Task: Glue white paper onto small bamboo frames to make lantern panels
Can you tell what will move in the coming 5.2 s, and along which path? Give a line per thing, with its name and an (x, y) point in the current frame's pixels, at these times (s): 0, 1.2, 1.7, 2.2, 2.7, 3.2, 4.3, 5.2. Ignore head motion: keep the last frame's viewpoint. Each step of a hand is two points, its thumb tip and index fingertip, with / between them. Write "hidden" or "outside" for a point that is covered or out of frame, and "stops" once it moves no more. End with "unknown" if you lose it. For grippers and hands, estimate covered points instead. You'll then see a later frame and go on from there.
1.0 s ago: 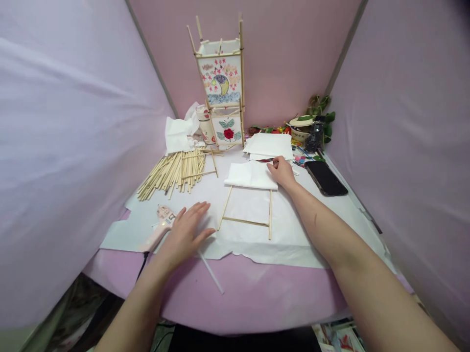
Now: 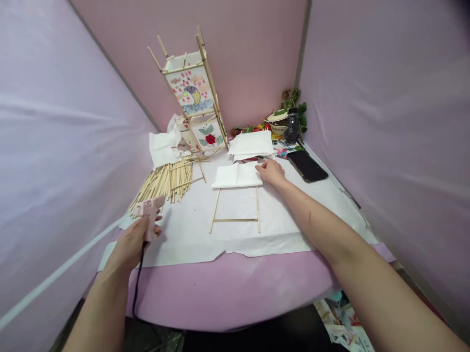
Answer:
pink hot glue gun: (149, 213) (238, 190) (241, 185) (243, 188) (244, 188) (244, 189) (244, 194) (243, 201)
left hand: (151, 215)/(159, 217) (244, 194)/(248, 201) (247, 189)/(248, 197) (248, 192)/(247, 202) (247, 193)/(246, 202) (246, 193)/(246, 203) (247, 199)/(245, 210) (243, 207)/(241, 220)

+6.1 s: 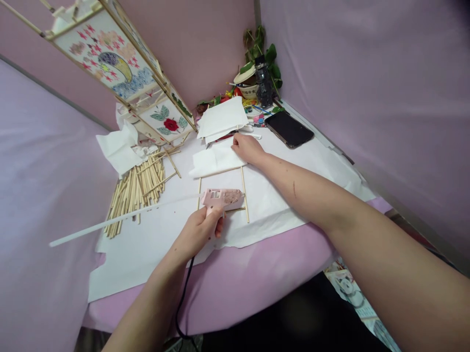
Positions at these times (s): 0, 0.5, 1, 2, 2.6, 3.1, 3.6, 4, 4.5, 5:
pink hot glue gun: (218, 202) (219, 207) (217, 215) (219, 216) (220, 214) (217, 215) (216, 216) (210, 218) (163, 240) (118, 260)
white paper sheet: (217, 158) (218, 159) (217, 160) (218, 161) (218, 160) (219, 160) (218, 160) (218, 159) (216, 160) (204, 168)
left hand: (222, 208)/(224, 224) (224, 215)/(223, 233) (223, 222)/(222, 242) (224, 224)/(221, 245) (226, 224)/(218, 247) (224, 225)/(218, 246) (222, 225)/(214, 248) (216, 227)/(210, 249) unknown
right hand: (234, 146)/(233, 145) (236, 146)/(234, 146) (236, 146)/(234, 146) (237, 146)/(234, 146) (237, 146)/(233, 146) (236, 146)/(233, 145) (237, 146)/(233, 145) (236, 146)/(234, 145) (235, 145)/(234, 144) (226, 159)/(224, 140)

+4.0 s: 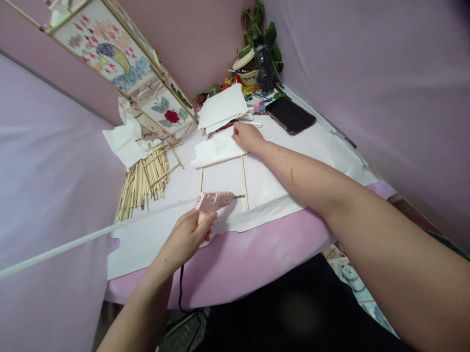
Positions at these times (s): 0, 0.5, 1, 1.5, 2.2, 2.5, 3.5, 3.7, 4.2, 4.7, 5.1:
pink hot glue gun: (210, 204) (169, 224) (132, 241) (130, 247) stops
white paper sheet: (217, 149) (215, 149) (200, 154) (201, 185) (202, 190) (205, 189) (205, 189) (205, 189) (210, 189) (219, 187) (217, 187)
small bamboo frame: (223, 180) (223, 180) (223, 180) (218, 186) (207, 193) (207, 193) (207, 193) (207, 193) (215, 190) (225, 186) (225, 185)
right hand: (236, 135)/(233, 134) (234, 134)/(233, 133) (224, 147)/(221, 128) (240, 195)/(230, 202) (246, 169)/(233, 156) (243, 180)/(236, 164) (241, 237)/(230, 199) (241, 230)/(230, 191) (244, 236)/(234, 199) (230, 210)/(233, 175) (228, 206)/(232, 173)

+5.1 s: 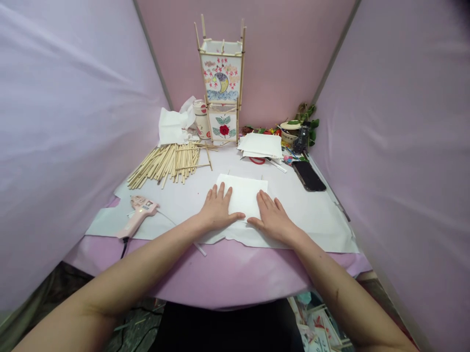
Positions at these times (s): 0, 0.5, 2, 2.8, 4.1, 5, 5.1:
pink hot glue gun: (142, 210) (142, 210) hidden (181, 185) (209, 183) stops
white paper sheet: (242, 198) (242, 186) (236, 181) (247, 183) stops
small bamboo frame: (242, 199) (242, 188) stops
left hand: (245, 212)/(231, 187) (244, 193)/(228, 174) unknown

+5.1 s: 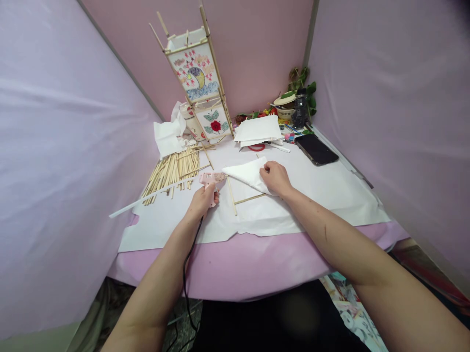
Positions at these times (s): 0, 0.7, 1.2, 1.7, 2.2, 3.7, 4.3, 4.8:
pink hot glue gun: (210, 183) (211, 187) (210, 187) (212, 194) (211, 197) (212, 209) (212, 211) (178, 202)
left hand: (215, 185)/(218, 194) (215, 189)/(219, 198) (215, 191)/(219, 199) (215, 198)/(218, 207) (215, 202)/(218, 210) (216, 214)/(217, 226) (216, 215)/(217, 229) (186, 212)/(183, 217)

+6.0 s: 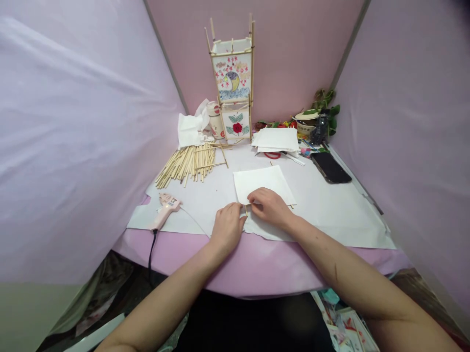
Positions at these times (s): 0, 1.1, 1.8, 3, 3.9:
left hand: (242, 216)/(243, 208) (251, 197)/(242, 182) (235, 175)/(242, 169) (234, 177)/(240, 168) (259, 218)/(258, 194)
right hand: (254, 205)/(249, 205) (254, 216)/(249, 216) (240, 190)/(238, 177) (245, 236)/(246, 208) (266, 213)/(264, 196)

